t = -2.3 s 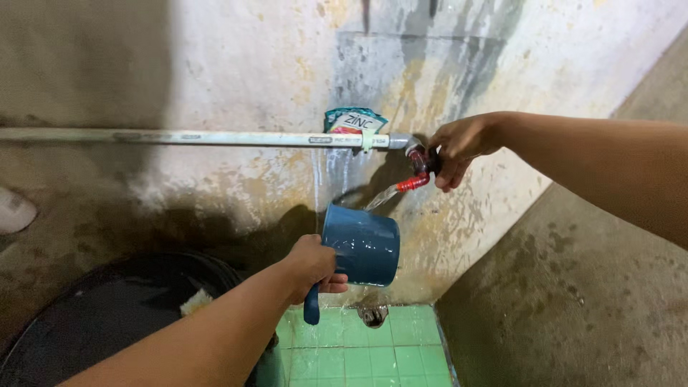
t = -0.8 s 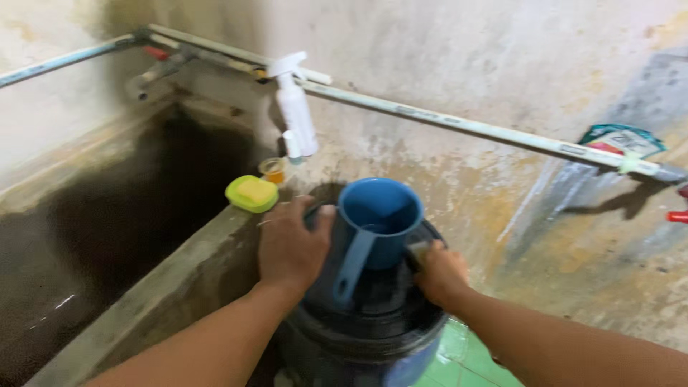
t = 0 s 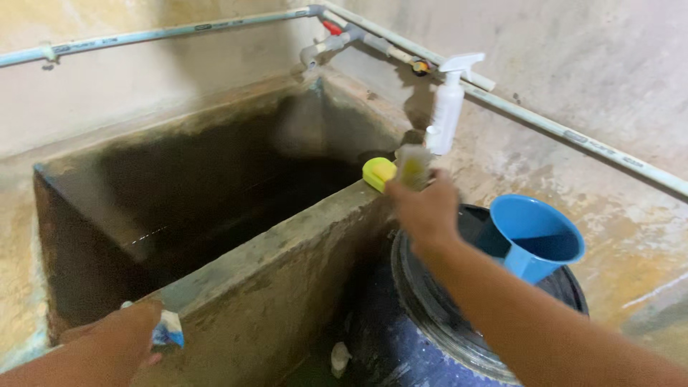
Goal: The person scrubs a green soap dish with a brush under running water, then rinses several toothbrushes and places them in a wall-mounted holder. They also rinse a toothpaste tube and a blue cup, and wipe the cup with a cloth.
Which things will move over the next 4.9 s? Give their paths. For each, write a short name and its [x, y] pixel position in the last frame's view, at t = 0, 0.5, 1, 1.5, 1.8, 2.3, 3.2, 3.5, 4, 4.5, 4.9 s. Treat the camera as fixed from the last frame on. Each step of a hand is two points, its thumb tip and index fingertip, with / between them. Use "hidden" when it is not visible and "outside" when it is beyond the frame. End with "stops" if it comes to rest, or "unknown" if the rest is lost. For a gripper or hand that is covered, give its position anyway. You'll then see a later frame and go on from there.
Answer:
blue plastic water dipper: [534, 239] [534, 239] [534, 239] [534, 239] [534, 239] [534, 239] [534, 239] [567, 245] outside outside outside
scrub brush with white and yellow bristles: [412, 169] [388, 213] [590, 173] outside outside outside [497, 298] [615, 344] outside outside outside
blue and white detergent sachet: [163, 328] [274, 234] [557, 205] outside outside outside [395, 276] [395, 276] [395, 276] hidden hidden
left hand: [169, 305]/[145, 300] [260, 217]/[274, 222] [559, 166]/[558, 200] outside outside outside [460, 224]/[431, 235] [494, 256]/[509, 273] [583, 352]/[604, 360] [666, 367]/outside outside
right hand: [392, 184]/[419, 175] [373, 202]/[374, 205] [624, 151]/[573, 149] outside outside outside [519, 302]/[479, 279] [655, 361]/[600, 328] outside outside outside

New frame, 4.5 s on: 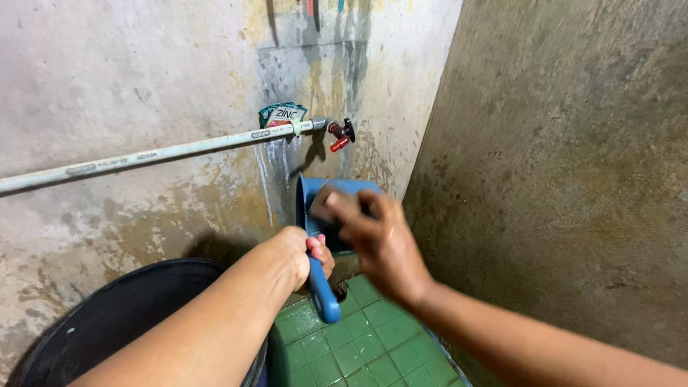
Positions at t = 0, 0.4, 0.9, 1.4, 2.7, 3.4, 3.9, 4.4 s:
blue plastic water dipper: [333, 215] [358, 195] [353, 156] [332, 190] [317, 206] [312, 187] [305, 178] [304, 174]
scrub brush with white and yellow bristles: [335, 206] [389, 172] [358, 198] [372, 155] [333, 167] [333, 174] [342, 163] [327, 169]
left hand: [315, 245]/[320, 239] [326, 220]/[335, 221] [312, 182]/[321, 185] [314, 156]/[322, 183] [264, 118]/[314, 182] [259, 115]/[289, 178] [260, 97]/[290, 170] [254, 92]/[292, 161]
right hand: [355, 221]/[339, 188] [385, 210]/[370, 177] [368, 225]/[346, 191] [362, 167]/[374, 130] [326, 203]/[321, 166] [334, 213]/[315, 172] [330, 193]/[313, 153] [330, 191]/[312, 152]

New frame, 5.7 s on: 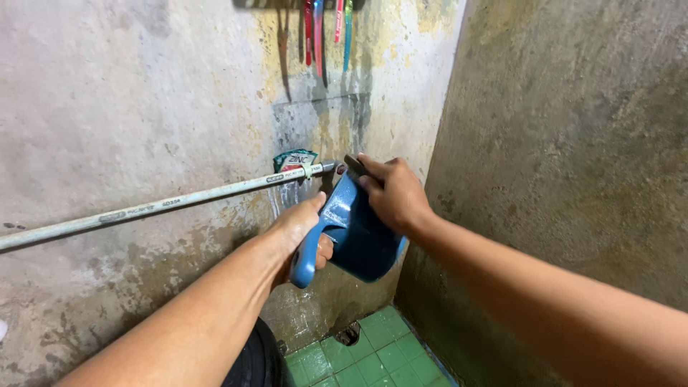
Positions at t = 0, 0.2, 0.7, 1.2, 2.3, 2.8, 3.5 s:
blue plastic water dipper: [360, 228] [339, 227] [334, 203] [337, 209] [339, 170] [332, 166] [331, 186]
scrub brush with white and yellow bristles: [361, 172] [336, 187] [364, 175] [354, 197] [329, 195] [341, 168] [370, 132]
left hand: [315, 194]/[320, 224] [310, 204]/[318, 225] [301, 191]/[301, 216] [310, 184]/[315, 207] [315, 192]/[338, 188] [306, 183]/[324, 171] [329, 189]/[327, 183]
right hand: [354, 189]/[345, 159] [344, 197]/[332, 162] [362, 192]/[359, 163] [363, 214]/[336, 185] [342, 220]/[323, 182] [338, 206]/[321, 170] [353, 161]/[348, 132]

